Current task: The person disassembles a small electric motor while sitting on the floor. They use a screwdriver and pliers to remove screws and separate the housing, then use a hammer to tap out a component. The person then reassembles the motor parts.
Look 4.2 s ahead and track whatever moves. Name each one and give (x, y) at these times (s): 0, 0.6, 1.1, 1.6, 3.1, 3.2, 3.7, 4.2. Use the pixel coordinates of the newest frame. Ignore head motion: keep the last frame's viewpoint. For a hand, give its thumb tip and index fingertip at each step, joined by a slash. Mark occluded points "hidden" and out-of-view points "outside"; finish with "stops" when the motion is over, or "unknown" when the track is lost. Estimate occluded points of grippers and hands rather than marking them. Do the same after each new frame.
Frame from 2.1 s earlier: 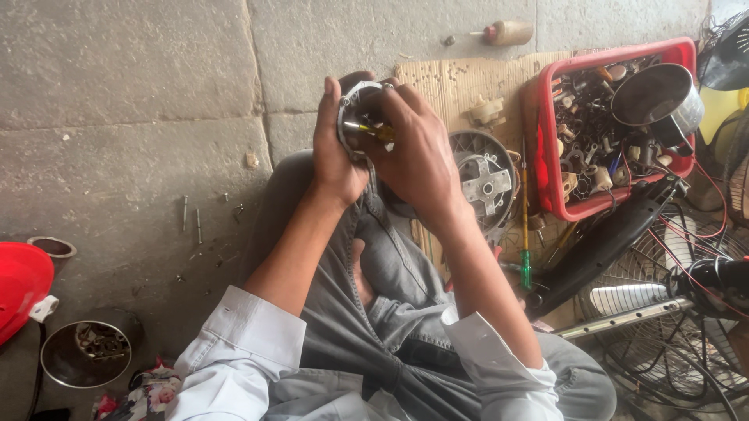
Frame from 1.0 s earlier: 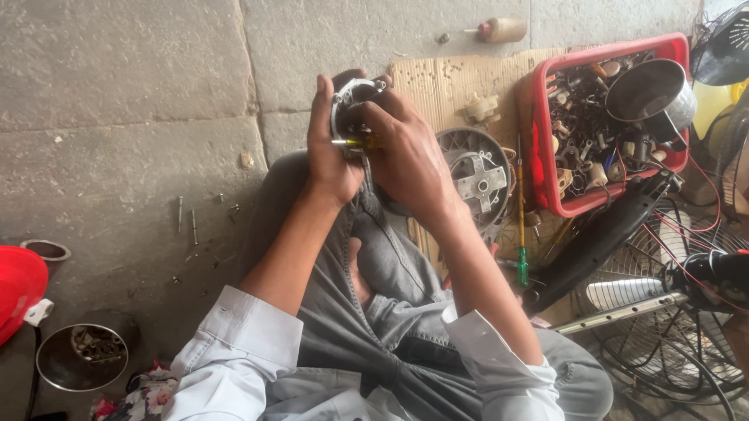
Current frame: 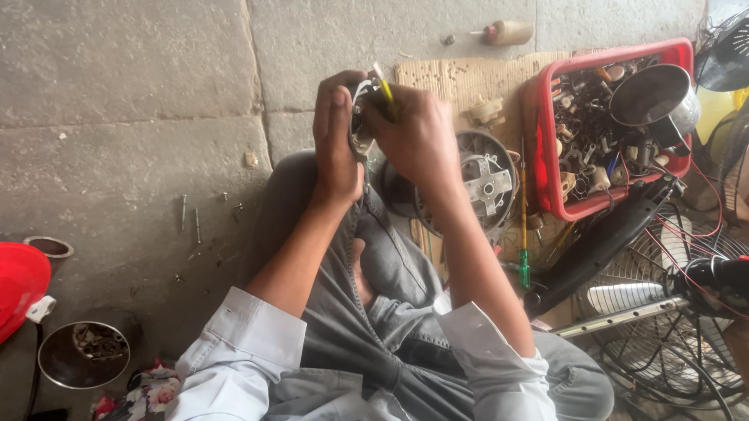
round metal motor end housing: (363, 117) (349, 113) (304, 102) (329, 99) (367, 103) (370, 99) (362, 103) (363, 107)
small yellow screwdriver: (385, 89) (401, 78) (339, 74) (346, 104) hidden hidden hidden (182, 135)
white plastic bag: hidden hidden hidden hidden hidden hidden (60, 129) (64, 155)
left hand: (339, 95)/(361, 77) (313, 89)/(338, 70) (246, 91)/(283, 63) (266, 82)/(323, 57) (316, 64)/(366, 60) (319, 62)/(370, 60) (312, 72)/(370, 65) (317, 79)/(363, 73)
right hand: (367, 104)/(369, 107) (364, 101)/(364, 102) (347, 75)/(351, 83) (342, 106)/(349, 97) unknown

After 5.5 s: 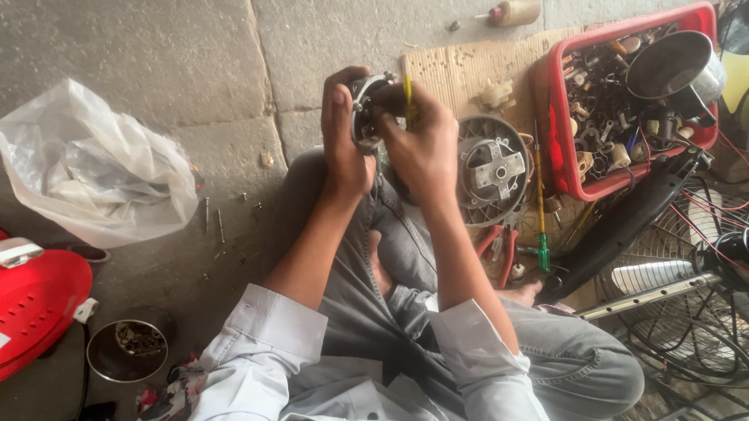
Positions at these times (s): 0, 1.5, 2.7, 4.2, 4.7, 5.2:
round metal motor end housing: (369, 112) (363, 108) (352, 104) stops
small yellow screwdriver: (408, 89) (394, 80) (375, 93) (375, 96) stops
left hand: (335, 91)/(365, 75) (324, 91)/(355, 70) (303, 86)/(344, 65) (297, 83)/(340, 64) stops
right hand: (379, 104)/(381, 96) (362, 97)/(367, 91) (367, 116)/(374, 105) (360, 112)/(376, 112) (354, 111)/(371, 110) (344, 127)/(369, 109)

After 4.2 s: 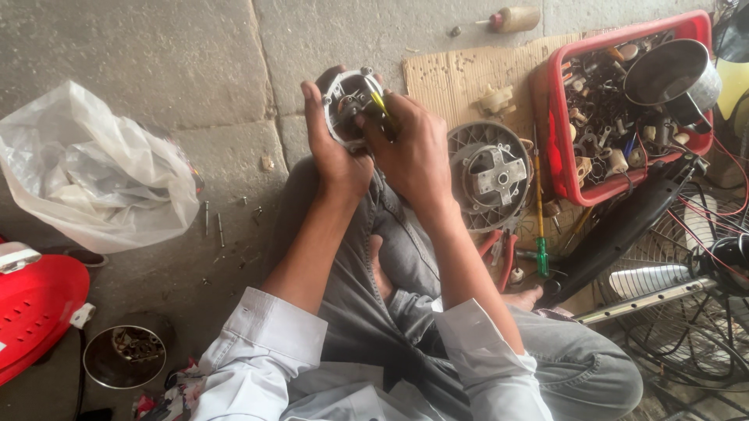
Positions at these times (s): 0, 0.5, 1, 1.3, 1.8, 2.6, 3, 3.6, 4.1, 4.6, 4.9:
round metal motor end housing: (352, 108) (350, 108) (352, 107) (356, 109) (357, 109) (364, 113) (364, 116) (367, 116) (363, 115) (344, 109) (292, 106)
small yellow screwdriver: (378, 102) (375, 102) (377, 106) (387, 101) (381, 104) (387, 107) (392, 109) (406, 106) (388, 112) (433, 96) (390, 33)
left hand: (300, 88)/(343, 69) (301, 91)/(344, 71) (300, 91)/(343, 72) (302, 90)/(348, 70) (305, 90)/(352, 72) (315, 93)/(355, 75) (321, 94)/(356, 79) (322, 88)/(363, 79) (316, 89)/(362, 78) (293, 89)/(343, 76) (240, 99)/(284, 68)
right hand: (363, 118)/(379, 117) (357, 116)/(374, 115) (347, 132)/(372, 114) (355, 129)/(373, 110) (351, 134)/(377, 117) (354, 140)/(373, 119) (357, 140)/(373, 115) (373, 133)/(384, 105) (367, 123)/(381, 118) (387, 95)/(393, 89) (372, 59)/(379, 59)

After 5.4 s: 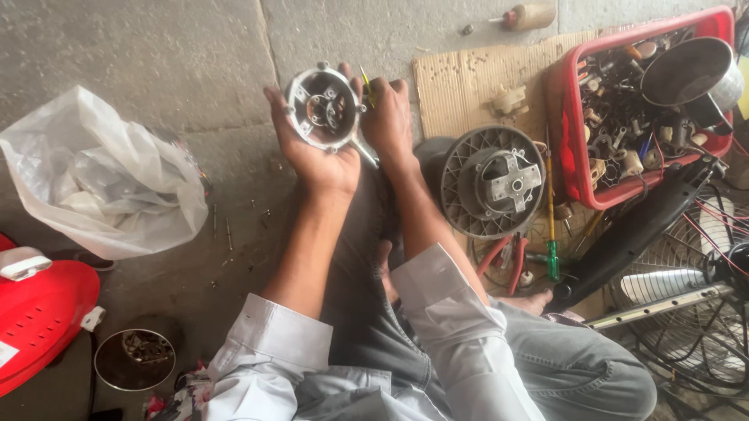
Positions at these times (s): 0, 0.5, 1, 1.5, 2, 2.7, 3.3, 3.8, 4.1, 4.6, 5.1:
round metal motor end housing: (322, 109) (366, 114) (416, 139) (418, 137) (417, 136) (414, 134) (410, 132) (394, 117) (389, 113) (375, 106) (326, 102)
small yellow screwdriver: (369, 89) (482, 128) (470, 186) (459, 178) (453, 170) (450, 166) (452, 169) (433, 125) (412, 114) (388, 110) (388, 75)
left hand: (264, 94)/(318, 70) (368, 120)/(369, 78) (411, 155)/(418, 101) (410, 153)/(423, 100) (409, 157)/(424, 101) (406, 153)/(414, 95) (404, 152)/(409, 91) (394, 136)/(385, 74) (371, 111)/(380, 73) (333, 92)/(386, 78) (282, 101)/(301, 68)
right hand: (368, 94)/(371, 89) (474, 143)/(508, 112) (468, 197)/(480, 181) (458, 190)/(471, 178) (462, 188)/(464, 173) (457, 188)/(466, 168) (457, 186)/(460, 167) (430, 139)/(437, 124) (405, 124)/(412, 123) (387, 120)/(394, 112) (405, 81)/(405, 90)

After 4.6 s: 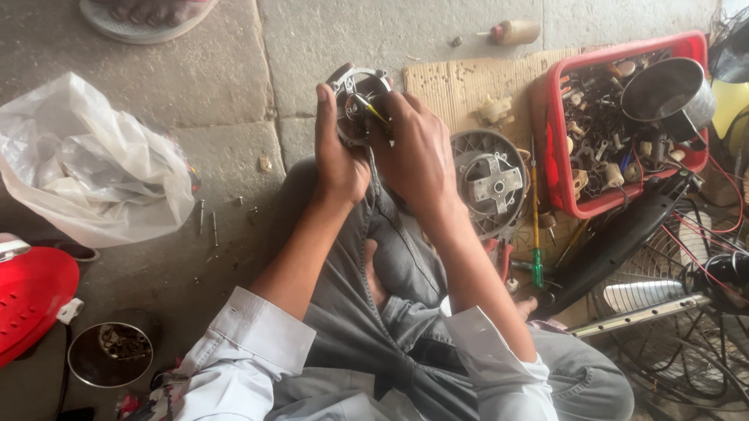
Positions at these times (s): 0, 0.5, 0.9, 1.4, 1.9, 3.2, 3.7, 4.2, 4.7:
round metal motor end housing: (359, 105) (312, 100) (328, 96) (315, 98) (342, 98) (245, 66) hidden hidden hidden
small yellow screwdriver: (371, 109) (377, 80) hidden hidden hidden (449, 261) stops
small round metal retainer plate: hidden hidden (385, 84) (401, 74) stops
left hand: (317, 89)/(371, 80) (267, 96)/(289, 68) (273, 91)/(314, 62) (269, 94)/(296, 65) (309, 88)/(333, 67) (236, 42)/(229, 41) unknown
right hand: (371, 119)/(378, 112) (393, 87)/(393, 96) (394, 83)/(388, 81) (557, 178)/(562, 150) (469, 254)/(460, 242) (528, 238)/(541, 229) (532, 257)/(530, 247) (496, 252)/(509, 239) (489, 259)/(494, 243)

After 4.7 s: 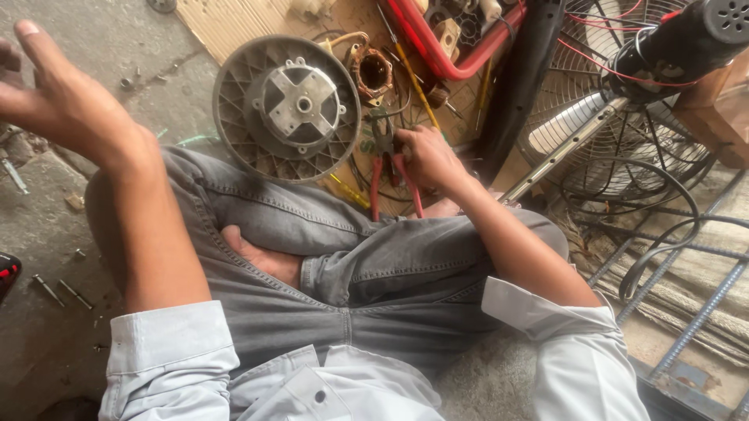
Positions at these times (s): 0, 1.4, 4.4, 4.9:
hammer: (398, 143) (570, 135) outside outside
small round metal retainer plate: (161, 3) outside outside outside
left hand: (24, 39)/outside outside outside outside
right hand: (402, 160)/(399, 141) (660, 68)/(608, 82) outside outside

